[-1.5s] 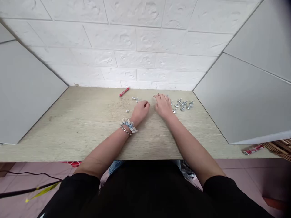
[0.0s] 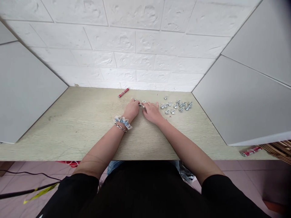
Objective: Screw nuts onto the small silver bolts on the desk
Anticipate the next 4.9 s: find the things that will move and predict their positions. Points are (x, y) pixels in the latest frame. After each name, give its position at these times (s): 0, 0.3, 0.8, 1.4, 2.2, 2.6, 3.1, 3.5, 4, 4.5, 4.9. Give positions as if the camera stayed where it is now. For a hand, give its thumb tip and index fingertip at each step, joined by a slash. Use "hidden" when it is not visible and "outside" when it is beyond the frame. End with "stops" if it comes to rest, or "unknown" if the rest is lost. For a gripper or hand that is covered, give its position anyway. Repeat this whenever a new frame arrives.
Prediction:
small silver bolt: (140, 104) (140, 105) (141, 105) (141, 105) (146, 105) (144, 106) (144, 105) (144, 105) (144, 104) hidden hidden
left hand: (138, 104)/(139, 105) (138, 104)/(139, 105) (139, 105)/(140, 105) (138, 105)/(140, 104) (147, 102)/(147, 103) (144, 101)/(144, 102) (146, 101)/(146, 102) (144, 101)/(145, 102) (146, 102)/(147, 102) (149, 101)/(150, 101) (150, 101)/(151, 102)
right hand: (144, 110)/(141, 105) (146, 107)/(145, 108) (145, 108)/(144, 108) (145, 110)/(144, 110) (146, 110)/(144, 107) (144, 112)/(144, 112) (145, 105)/(146, 104) (144, 107)/(145, 107) (144, 107)/(148, 107) (145, 104)/(147, 105) (145, 104)/(147, 106)

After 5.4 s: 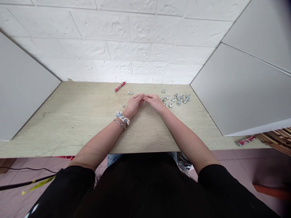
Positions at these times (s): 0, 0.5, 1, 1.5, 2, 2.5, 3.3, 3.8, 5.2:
left hand: (145, 94)/(146, 96) (145, 95)/(146, 98) (136, 92)/(136, 92) (142, 93)/(142, 95) (137, 89)/(136, 90) (138, 90)/(140, 93) (143, 97)/(146, 96) stops
right hand: (142, 98)/(141, 99) (143, 98)/(143, 101) (142, 97)/(141, 100) (146, 99)/(146, 99) (138, 106)/(137, 101) (141, 103)/(139, 103) (146, 95)/(144, 94) (145, 97)/(142, 96) (145, 98)/(141, 97)

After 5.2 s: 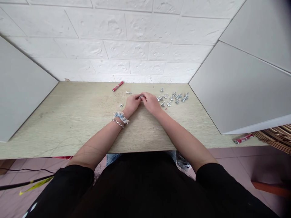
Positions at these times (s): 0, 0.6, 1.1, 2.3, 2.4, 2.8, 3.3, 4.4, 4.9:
right hand: (143, 97)/(139, 97) (142, 97)/(141, 97) (142, 97)/(139, 96) (143, 97)/(139, 97) (142, 97)/(140, 97) (141, 96)/(143, 102) (143, 98)/(139, 96) (142, 92)/(146, 102) (143, 97)/(141, 97)

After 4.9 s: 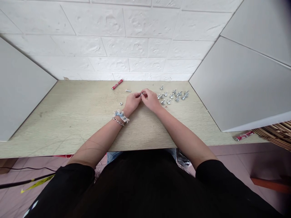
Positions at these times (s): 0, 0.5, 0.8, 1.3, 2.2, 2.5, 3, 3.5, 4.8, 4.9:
right hand: (143, 95)/(140, 95) (141, 94)/(144, 97) (142, 93)/(146, 99) (143, 95)/(140, 94) (141, 94)/(144, 100) (143, 95)/(140, 91) (143, 96)/(138, 94) stops

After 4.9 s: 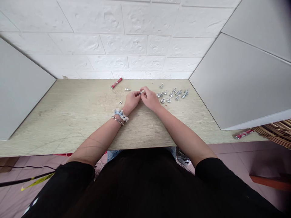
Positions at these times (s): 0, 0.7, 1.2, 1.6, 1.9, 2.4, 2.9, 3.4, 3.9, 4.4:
right hand: (143, 95)/(139, 92) (141, 94)/(141, 94) (142, 93)/(142, 96) (144, 95)/(139, 94) (142, 95)/(139, 94) (142, 92)/(142, 95) (143, 92)/(144, 96) (143, 94)/(140, 94) (141, 92)/(143, 95) (143, 94)/(141, 91)

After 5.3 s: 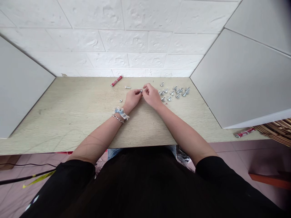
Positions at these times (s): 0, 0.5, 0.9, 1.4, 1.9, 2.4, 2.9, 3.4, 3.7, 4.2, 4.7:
right hand: (144, 91)/(142, 90) (142, 90)/(146, 96) (144, 93)/(141, 92) (142, 92)/(141, 91) (143, 94)/(139, 92) (141, 91)/(144, 96) (142, 92)/(140, 91) (142, 92)/(141, 92) (141, 91)/(144, 95) (142, 92)/(141, 92) (142, 92)/(141, 92)

